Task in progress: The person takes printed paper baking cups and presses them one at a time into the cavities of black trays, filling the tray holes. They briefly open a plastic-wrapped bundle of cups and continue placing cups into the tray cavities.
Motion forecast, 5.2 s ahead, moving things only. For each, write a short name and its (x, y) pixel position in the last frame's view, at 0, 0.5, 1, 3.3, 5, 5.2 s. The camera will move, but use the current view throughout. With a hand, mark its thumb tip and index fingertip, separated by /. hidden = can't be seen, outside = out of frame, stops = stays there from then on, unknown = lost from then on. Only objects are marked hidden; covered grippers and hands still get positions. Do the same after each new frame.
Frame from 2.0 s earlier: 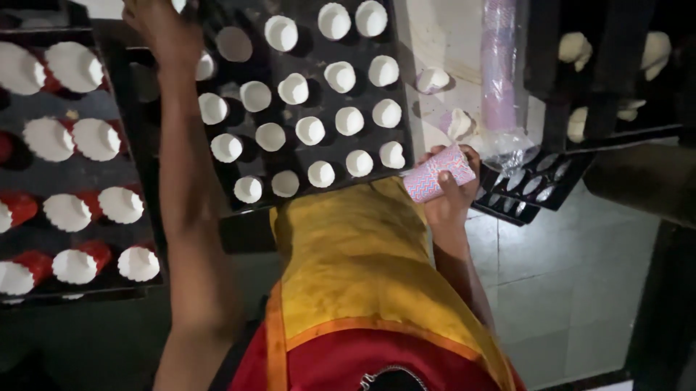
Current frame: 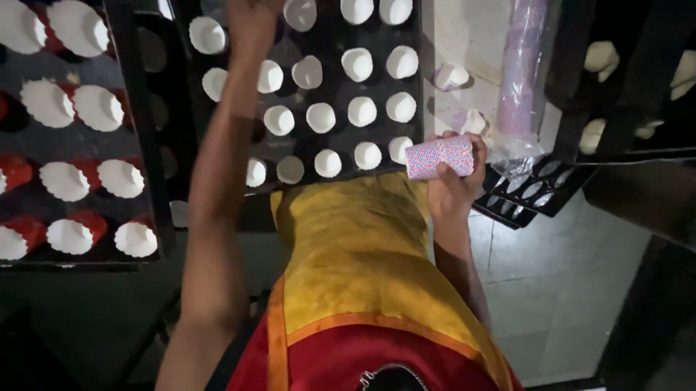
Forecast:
stack of zigzag-printed baking cups: (439, 159) (437, 152) (434, 151) (445, 156) (467, 147) (469, 149)
right hand: (441, 167)/(470, 135) (439, 157)/(469, 129) (436, 160)/(463, 126) (446, 172)/(472, 130) (463, 156)/(491, 124) (467, 159)/(491, 126)

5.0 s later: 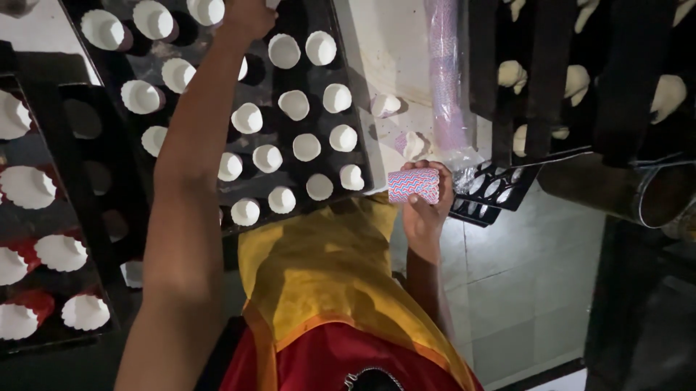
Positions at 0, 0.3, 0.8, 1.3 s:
stack of zigzag-printed baking cups: (413, 186) (415, 187) (419, 208) (455, 210)
left hand: (277, 15)/(267, 2) (271, 23)/outside (403, 235)/(403, 184) (394, 225)/(392, 178)
right hand: (411, 196)/(433, 162) (415, 198)/(433, 163) (418, 226)/(436, 182) (453, 231)/(476, 188)

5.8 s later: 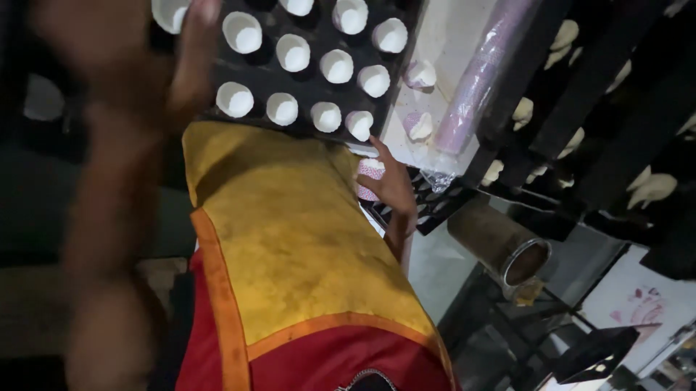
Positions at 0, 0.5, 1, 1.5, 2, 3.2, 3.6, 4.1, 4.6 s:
black baking tray: (299, 27) (292, 45) (300, 39) (304, 15) (300, 15) outside stops
stack of zigzag-printed baking cups: (371, 179) (369, 170) (388, 125) (398, 89) (413, 46) (384, 148) (387, 156) (380, 168) (369, 165)
zigzag-printed paper baking cup: hidden hidden hidden hidden hidden hidden (363, 127) (384, 114) (362, 96)
right hand: (358, 179)/(372, 137) (356, 171)/(369, 123) (371, 123)/(395, 76) (382, 87)/(404, 44) (397, 43)/outside (358, 174)/(415, 85) (365, 179)/(393, 110) (365, 193)/(399, 129) (348, 189)/(373, 123)

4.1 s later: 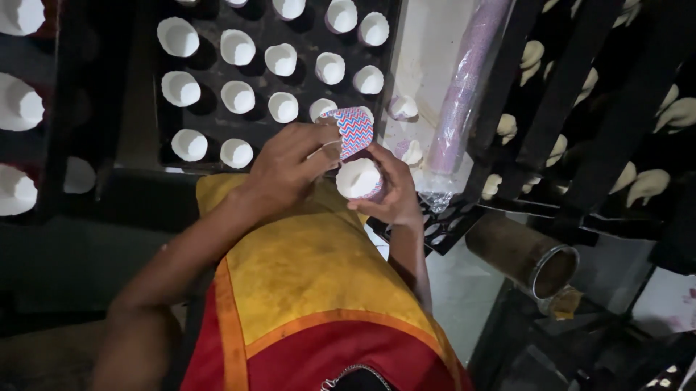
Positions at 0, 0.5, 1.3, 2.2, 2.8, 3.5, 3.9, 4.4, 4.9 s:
stack of zigzag-printed baking cups: (361, 181) (348, 179) (406, 154) (434, 153) (421, 164) (458, 160) (438, 155) (435, 149) (435, 147)
zigzag-printed paper baking cup: (350, 130) (332, 118) outside hidden hidden hidden outside stops
zigzag-printed paper baking cup: hidden hidden hidden hidden hidden (393, 131) outside outside outside
left hand: (327, 165)/(335, 152) (327, 129)/(329, 88) outside (417, 174)/(428, 129) (407, 179)/(419, 137) (384, 156)/(386, 115) outside outside outside
right hand: (351, 207)/(372, 143) (333, 205)/(344, 141) (389, 162)/(413, 131) (446, 182)/(458, 132) (435, 187)/(459, 160) (460, 176)/(465, 181) (446, 175)/(453, 175) (442, 166)/(448, 164) (441, 165)/(449, 161)

